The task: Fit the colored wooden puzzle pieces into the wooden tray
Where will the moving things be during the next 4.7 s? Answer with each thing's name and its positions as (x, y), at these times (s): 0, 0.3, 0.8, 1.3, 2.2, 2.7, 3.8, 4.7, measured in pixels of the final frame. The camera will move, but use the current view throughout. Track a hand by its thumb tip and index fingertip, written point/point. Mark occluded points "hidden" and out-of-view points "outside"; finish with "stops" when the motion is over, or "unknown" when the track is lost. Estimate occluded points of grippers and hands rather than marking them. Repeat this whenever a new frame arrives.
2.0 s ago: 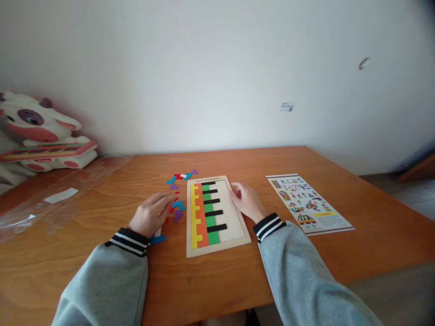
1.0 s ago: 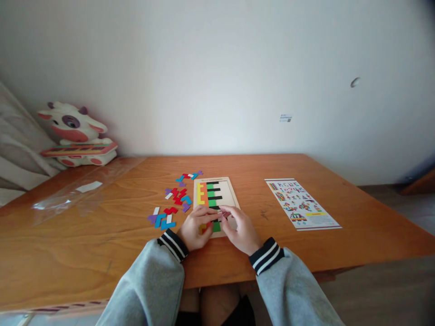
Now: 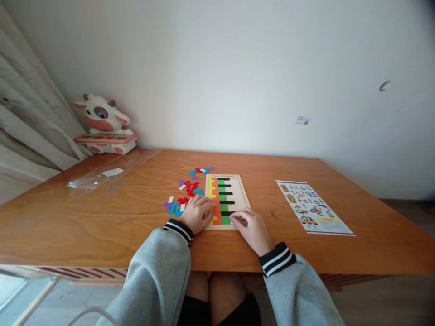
purple T-shaped puzzle piece: (198, 200) (198, 200) (198, 202) (204, 202) (217, 205) (237, 216) stops
left hand: (212, 211)/(217, 208) (194, 199)/(197, 196) (200, 202)/(201, 198) (199, 202)/(205, 195) (216, 207)/(218, 204) (232, 219)/(234, 219) (229, 232)/(236, 221) (231, 236)/(237, 224)
right hand: (232, 217)/(232, 218) (238, 225)/(233, 218) (239, 223)/(234, 217) (240, 220)/(236, 217) stops

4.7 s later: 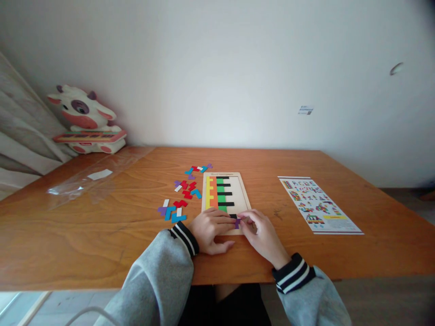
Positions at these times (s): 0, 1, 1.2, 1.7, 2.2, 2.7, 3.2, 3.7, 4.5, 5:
red Z-shaped puzzle piece: (180, 204) (178, 203) (179, 202) (179, 202) (239, 210) (247, 217) (245, 220) (250, 214) (248, 216) (251, 213)
left hand: (233, 244)/(239, 229) (184, 202)/(179, 195) (184, 203)/(182, 196) (185, 199)/(184, 196) (240, 214)/(241, 209) (240, 221)/(246, 216) (235, 224)/(246, 220) (234, 225)/(242, 215) (234, 226)/(243, 220) (234, 226)/(243, 221)
right hand: (243, 222)/(238, 218) (245, 221)/(239, 216) (245, 221)/(239, 216) (244, 220)/(239, 216) (246, 218)/(243, 212) (250, 215)/(250, 207) (249, 217)/(246, 213) (254, 220)/(253, 217) (254, 221)/(250, 215) (257, 218)/(252, 209)

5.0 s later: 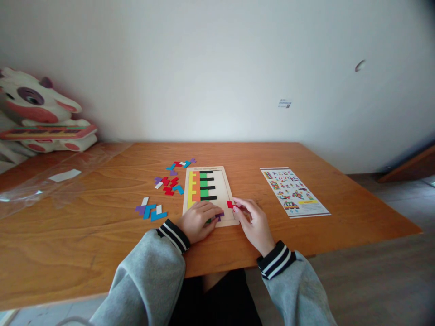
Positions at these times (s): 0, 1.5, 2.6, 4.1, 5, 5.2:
red Z-shaped puzzle piece: (231, 205) (231, 208) (230, 206) (225, 214) stops
right hand: (237, 209)/(233, 201) (237, 210)/(232, 202) (236, 210)/(234, 207) (233, 212)/(228, 206) stops

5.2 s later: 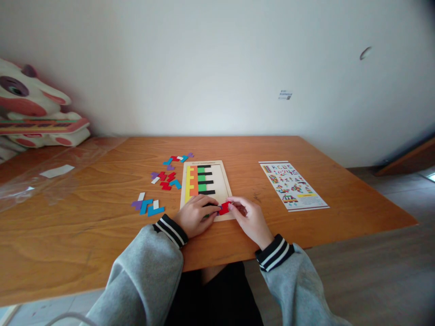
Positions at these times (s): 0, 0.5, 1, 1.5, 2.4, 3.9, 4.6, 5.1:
red Z-shaped puzzle piece: (224, 208) (224, 209) (225, 208) (231, 205) (231, 205) (228, 208) (226, 214) (232, 204)
left hand: (216, 213)/(222, 211) (216, 212)/(222, 211) (215, 212)/(222, 210) (215, 212)/(221, 208) (214, 213)/(222, 208) (214, 212)/(221, 205) (222, 220)/(224, 206) (204, 207)/(207, 202)

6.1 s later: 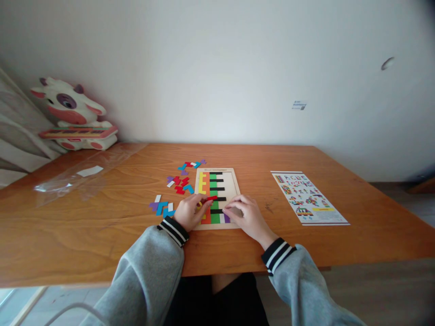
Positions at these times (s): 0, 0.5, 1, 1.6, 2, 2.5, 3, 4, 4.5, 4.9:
red Z-shaped puzzle piece: (209, 199) (211, 205) (214, 216) (214, 214) (209, 207) (212, 209) (213, 210) (230, 211) (234, 216) (231, 210)
black bar puzzle piece: (218, 211) (220, 213) (236, 221) (232, 219) (228, 218) (219, 220) stops
left hand: (211, 202)/(209, 202) (213, 206)/(213, 205) (211, 220)/(214, 217) (212, 218)/(216, 214) (208, 211)/(209, 209) (211, 212)/(212, 212) (211, 215)/(212, 214) (223, 217)/(228, 211) (230, 228)/(226, 217) (226, 216)/(230, 213)
right hand: (224, 210)/(225, 209) (218, 214)/(224, 211) (236, 226)/(233, 222) (232, 223)/(226, 218) (227, 218)/(227, 215) (219, 220)/(220, 219) (229, 220)/(225, 211) (239, 209)/(237, 209) (237, 211)/(233, 206) (239, 211)/(233, 204)

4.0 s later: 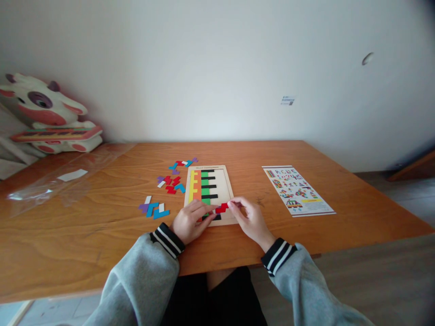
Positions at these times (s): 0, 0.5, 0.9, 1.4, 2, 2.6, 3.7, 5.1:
left hand: (214, 215)/(219, 208) (222, 224)/(218, 214) (218, 213)/(221, 210) stops
right hand: (230, 205)/(228, 206) (228, 208)/(224, 203) (230, 207)/(224, 201) (231, 202)/(230, 197) (226, 206)/(224, 204) (225, 207)/(223, 206) (227, 206)/(224, 205) (222, 217)/(219, 205)

